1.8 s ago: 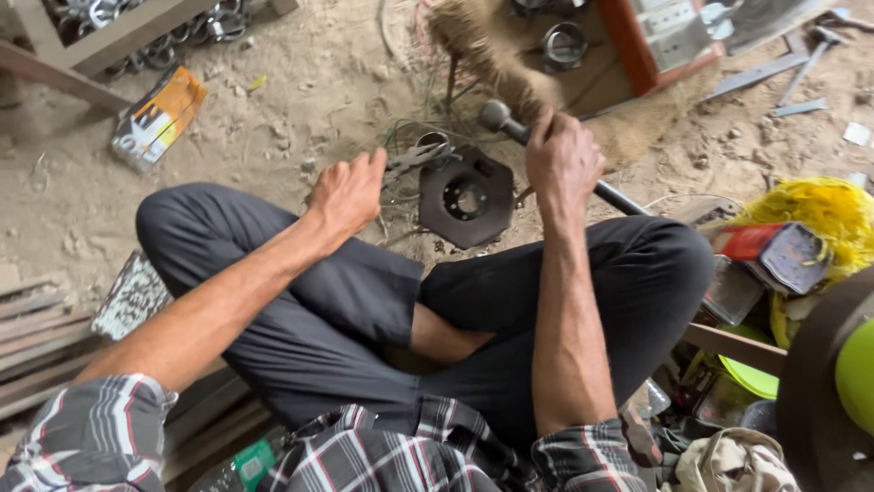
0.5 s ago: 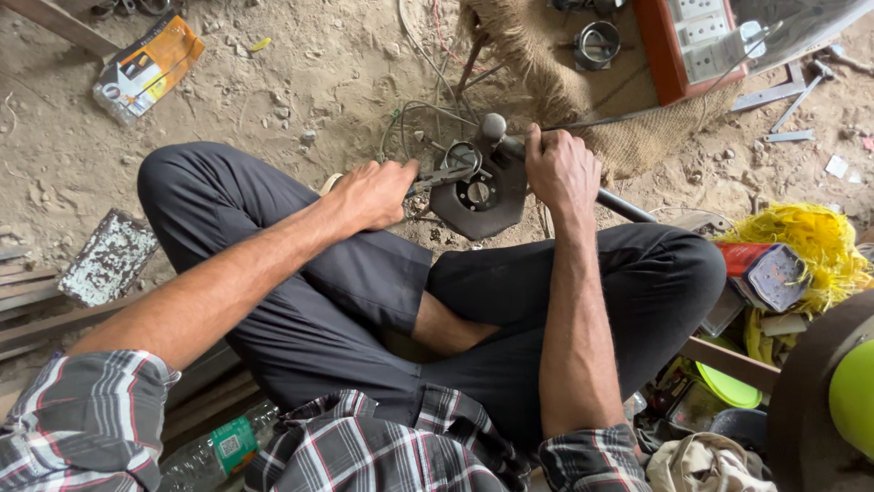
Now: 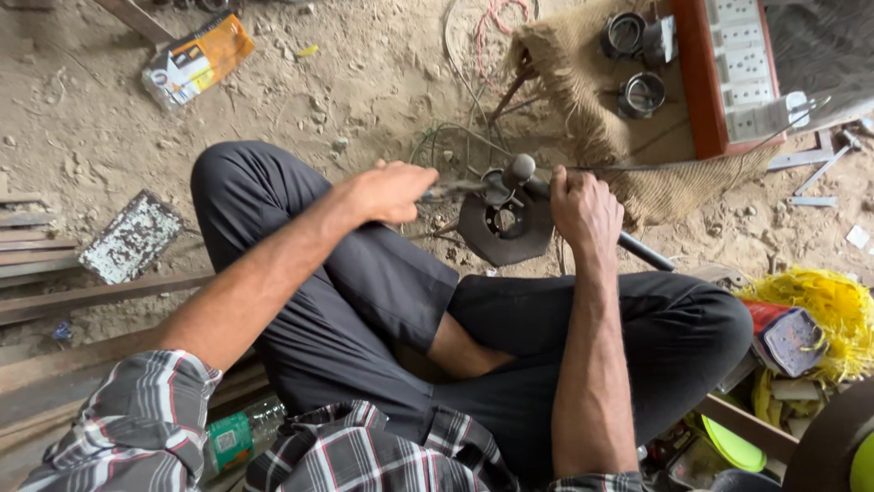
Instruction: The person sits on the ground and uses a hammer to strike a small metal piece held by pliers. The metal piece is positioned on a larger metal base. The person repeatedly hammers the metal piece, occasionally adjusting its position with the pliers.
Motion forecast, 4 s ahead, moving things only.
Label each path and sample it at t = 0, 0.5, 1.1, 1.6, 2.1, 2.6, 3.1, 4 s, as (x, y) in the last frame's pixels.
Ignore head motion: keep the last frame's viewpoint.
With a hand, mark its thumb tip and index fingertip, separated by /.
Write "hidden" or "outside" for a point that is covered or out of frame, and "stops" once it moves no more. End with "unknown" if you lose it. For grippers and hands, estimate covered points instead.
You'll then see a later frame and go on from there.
ball-peen hammer: (541, 187) (541, 185) (542, 187) (542, 185) (552, 175) (559, 177) (537, 190) (531, 191)
pliers: (437, 191) (434, 184) (440, 177) (451, 184) (440, 163) (465, 181) (470, 209) (440, 254)
metal ring piece with square plate: (497, 187) (497, 185) (497, 185) (498, 185) (481, 154) (502, 178) (499, 195) (497, 197)
left hand: (402, 205)/(418, 189) (411, 201)/(418, 202) (423, 203)/(437, 203) (443, 208)/(438, 213) (419, 182)/(418, 176) (435, 173)/(442, 166) (440, 196)/(465, 181) (426, 265)/(431, 247)
right hand: (558, 169)/(566, 191) (560, 166)/(567, 191) (561, 167)/(567, 194) (562, 167)/(564, 196) (576, 160)/(566, 192) (580, 158)/(580, 180) (558, 174)/(566, 199) (553, 175)/(561, 201)

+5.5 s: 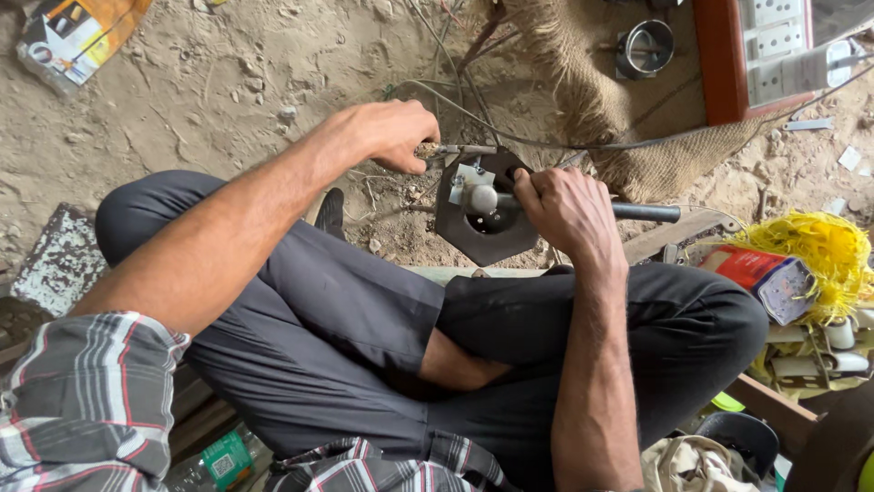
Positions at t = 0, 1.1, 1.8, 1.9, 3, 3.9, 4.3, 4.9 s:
ball-peen hammer: (508, 202) (540, 161) (521, 170) (535, 165) (519, 184) (538, 163) (512, 177) (526, 174)
pliers: (437, 149) (426, 145) (439, 156) (439, 157) (440, 145) (424, 132) (427, 133) (436, 133)
metal ring piece with square plate: (471, 182) (469, 169) (477, 185) (476, 186) (473, 185) (461, 157) (459, 157) (467, 160)
left hand: (416, 167)/(421, 152) (404, 176)/(388, 174) (409, 180)/(408, 174) (407, 179)/(408, 172) (421, 163)/(417, 149) (402, 163)/(386, 158) (397, 162)/(389, 164) (408, 164)/(395, 163)
right hand: (519, 171)/(539, 208) (571, 132)/(563, 183) (545, 149)/(547, 189) (559, 149)/(552, 183) (552, 165)/(551, 204) (562, 145)/(561, 176) (535, 163)/(542, 197) (547, 153)/(548, 181)

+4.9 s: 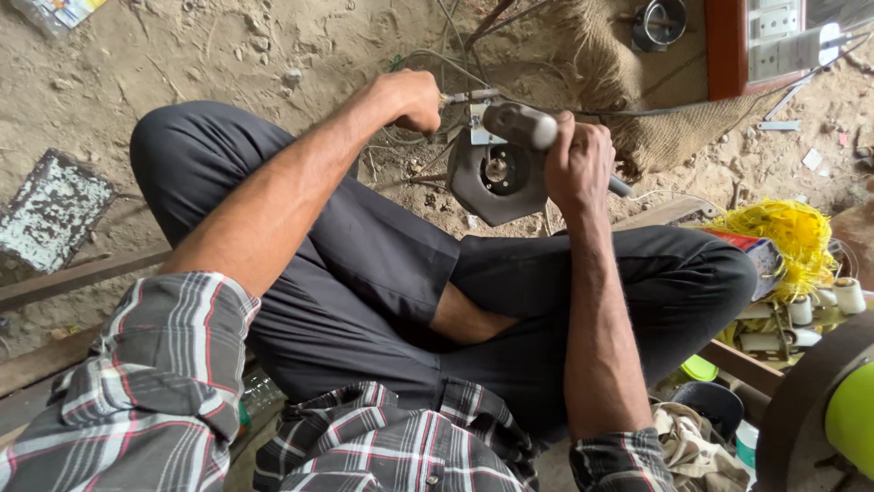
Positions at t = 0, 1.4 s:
ball-peen hammer: (542, 139) (565, 130)
right hand: (565, 118)/(562, 148) (597, 112)/(582, 143)

